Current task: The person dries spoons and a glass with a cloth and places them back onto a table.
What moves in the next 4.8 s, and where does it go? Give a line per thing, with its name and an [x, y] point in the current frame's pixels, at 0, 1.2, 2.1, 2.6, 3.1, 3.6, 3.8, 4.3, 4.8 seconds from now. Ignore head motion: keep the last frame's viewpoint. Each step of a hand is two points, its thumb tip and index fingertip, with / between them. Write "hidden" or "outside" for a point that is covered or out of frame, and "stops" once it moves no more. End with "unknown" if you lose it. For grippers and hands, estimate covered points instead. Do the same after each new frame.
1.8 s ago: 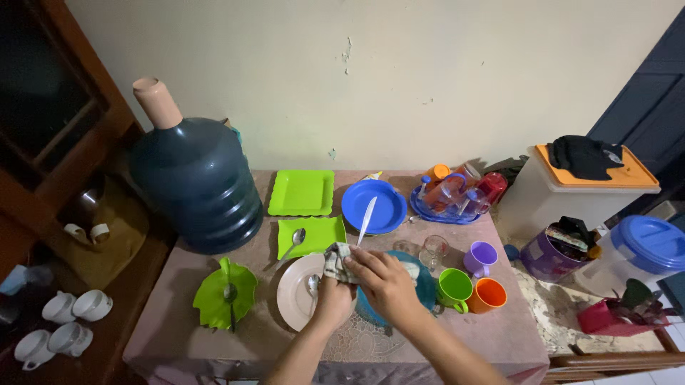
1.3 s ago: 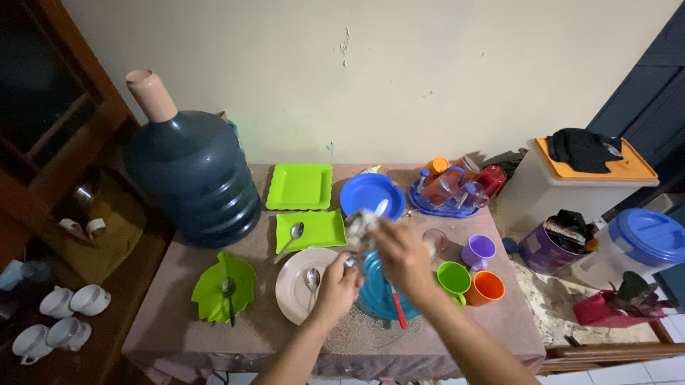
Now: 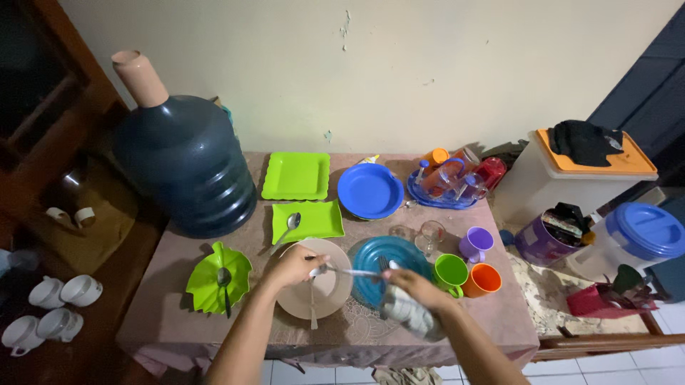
checked cloth: [409, 310] [376, 250] [420, 261] [438, 267] [440, 265] [437, 260] [421, 249] [370, 237] [338, 229]
metal tablespoon: [347, 272] [377, 209] [371, 204] stops
long slim metal spoon: [407, 204] [407, 204] [407, 204] [407, 204] [418, 212] [419, 175] [398, 194] [339, 232] [331, 248]
left hand: [328, 257]/[323, 268] [310, 289]/[310, 294] [405, 224]/[405, 219] [409, 234]/[406, 227] [416, 242]/[408, 228] [418, 194]/[417, 189] [396, 209]/[390, 202] [334, 223]/[344, 226] [327, 240]/[333, 236]
right hand: [387, 277]/[377, 287] [378, 223]/[369, 227] [426, 229]/[417, 231] [445, 231]/[432, 227] [449, 228]/[435, 225] [443, 231]/[437, 230] [436, 235]/[423, 232] [374, 223]/[366, 223] [342, 244]/[345, 222]

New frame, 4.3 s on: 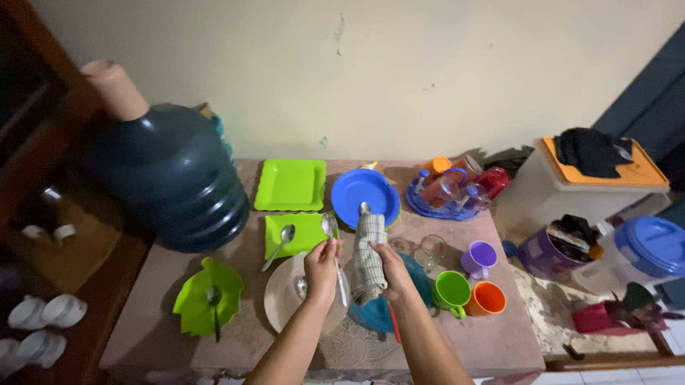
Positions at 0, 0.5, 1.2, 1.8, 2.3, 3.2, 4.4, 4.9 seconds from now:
checked cloth: [369, 257] [335, 255] [344, 242] [333, 245] [330, 249] [351, 264] [377, 238] [373, 264]
long slim metal spoon: [336, 257] [326, 277] [330, 274] [325, 278] [319, 309] [334, 297] [343, 288] [340, 293]
left hand: [332, 242]/[342, 245] [324, 262]/[330, 257] [331, 271]/[338, 275] [327, 276]/[336, 276] [328, 275]/[339, 273] [341, 292]/[343, 285] [338, 299]/[342, 314] [335, 299]/[337, 315]
right hand: [374, 243]/[365, 241] [339, 271]/[342, 248] [352, 257]/[353, 238] [346, 261]/[340, 243] [347, 269]/[341, 249] [352, 281]/[360, 246] [368, 242]/[375, 228] [363, 252]/[364, 243]

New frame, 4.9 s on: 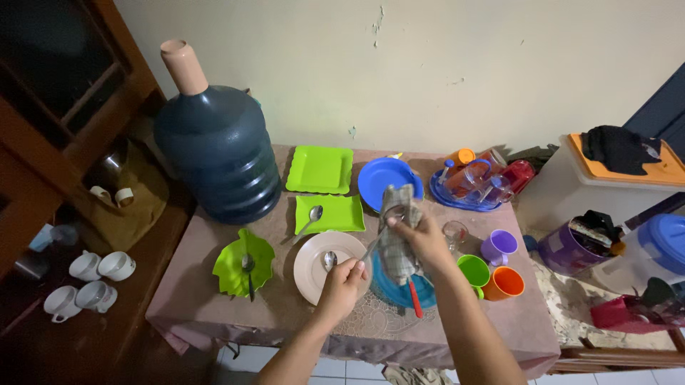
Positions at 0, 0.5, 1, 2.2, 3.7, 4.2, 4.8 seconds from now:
checked cloth: [398, 233] [371, 233] [388, 215] [388, 207] [396, 240] [356, 243] [383, 240]
long slim metal spoon: [374, 246] [362, 236] [363, 248] [365, 239] [365, 250] [356, 216] [367, 224]
left hand: [362, 263]/[363, 278] [355, 257]/[356, 271] [356, 264]/[356, 278] [356, 257]/[358, 266] [354, 269]/[349, 275] [347, 252]/[350, 247] [361, 263]/[365, 267]
right hand: [389, 221]/[391, 215] [375, 249]/[378, 229] [391, 232]/[395, 211] [391, 224]/[395, 203] [399, 223]/[400, 216] [365, 263]/[364, 238] [384, 223]/[379, 212]

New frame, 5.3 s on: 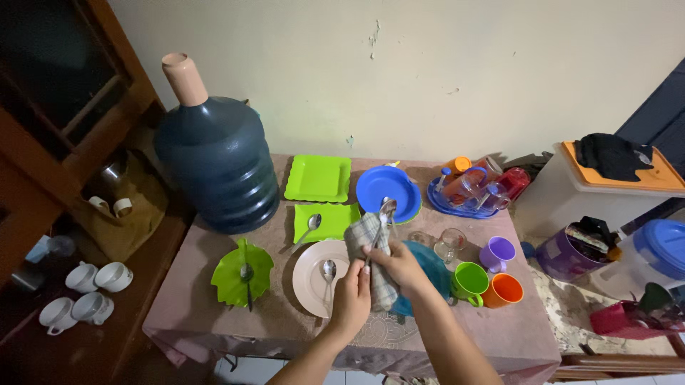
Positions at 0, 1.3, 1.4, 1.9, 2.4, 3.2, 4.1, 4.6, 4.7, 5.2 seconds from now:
checked cloth: [370, 257] [372, 301] [377, 303] [396, 272] [378, 240] [416, 245] [409, 281] [399, 300] [401, 300] [397, 308]
long slim metal spoon: [378, 235] [365, 251] [366, 246] [329, 235] [356, 264] [335, 265] [316, 211] [311, 199] [307, 201] [308, 195]
left hand: [367, 269]/[367, 272] [364, 245]/[366, 243] [369, 250]/[369, 248] [333, 235]/[341, 232] [364, 263]/[367, 274] [335, 275]/[340, 273] [316, 218]/[320, 215] [316, 202]/[314, 202] stops
right hand: [367, 250]/[366, 250] [360, 288]/[365, 285] [361, 284]/[369, 278] [398, 260]/[398, 251] [389, 261]/[375, 240] [414, 259]/[418, 249] [410, 288]/[409, 274] [400, 306]/[403, 291] [399, 306]/[404, 292] [396, 311]/[403, 293]

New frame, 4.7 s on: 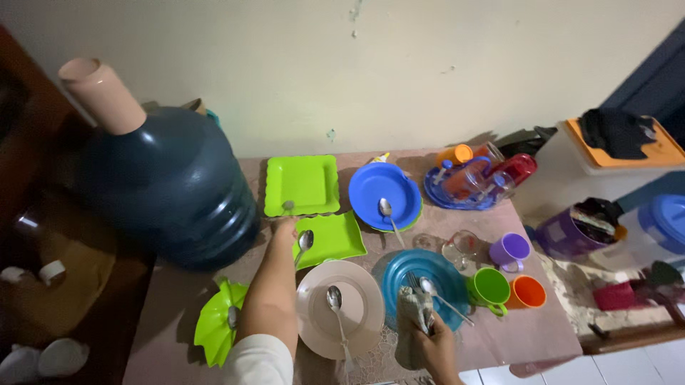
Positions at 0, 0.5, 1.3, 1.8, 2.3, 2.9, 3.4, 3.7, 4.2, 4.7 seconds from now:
checked cloth: [413, 319] [412, 331] [463, 310] [524, 274] [508, 269] [514, 261] [522, 268] [524, 270] [518, 249] [510, 213]
glass mug with orange band: [463, 182] [463, 182] [463, 182] [463, 182] [463, 182] [463, 182] [464, 178] [466, 176] [464, 158] [459, 216]
left hand: [299, 210]/[295, 211] [300, 207]/[295, 209] [388, 237]/[379, 227] [430, 232]/[417, 226] [428, 221]/[412, 216] [457, 193]/[454, 169] [462, 197]/[446, 168] [465, 194]/[450, 167] [466, 167]/[432, 152] [438, 208]/[451, 203]
right hand: [413, 326]/[415, 308] [411, 335]/[416, 311] [473, 302]/[473, 294] [538, 264]/[532, 251] [522, 257]/[507, 254] [525, 250]/[510, 248] [536, 254]/[522, 254] [539, 257]/[534, 246] [535, 240]/[522, 234] [502, 222]/[511, 203]

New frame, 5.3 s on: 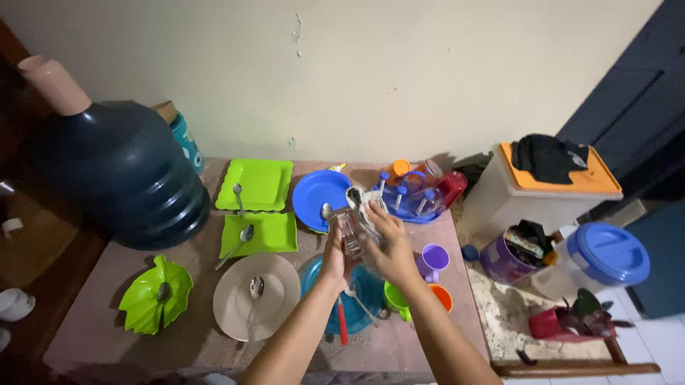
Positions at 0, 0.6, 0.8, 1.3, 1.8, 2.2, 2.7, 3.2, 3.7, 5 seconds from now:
checked cloth: [367, 212] [367, 210] [354, 201] [354, 195] [336, 223] [333, 200] [347, 204] [331, 236] [351, 202] [386, 219]
glass mug with orange band: [350, 233] [347, 234] [338, 231] [340, 236] [317, 232] [322, 240] [328, 241] [306, 228] [337, 246] [351, 233]
left hand: [335, 225]/[350, 218] [337, 219]/[348, 212] [326, 217]/[339, 215] [329, 222]/[343, 218] [304, 214]/[330, 217] [311, 223]/[332, 221] [315, 227]/[335, 225] [290, 215]/[318, 210] [328, 227]/[338, 222] [327, 224]/[350, 221]
right hand: [364, 240]/[367, 209] [365, 228]/[369, 207] [349, 223]/[352, 199] [351, 210]/[353, 194] [335, 249]/[334, 226] [333, 229]/[339, 198] [350, 224]/[352, 208] [327, 268]/[331, 241] [348, 233]/[353, 205] [373, 247]/[378, 227]

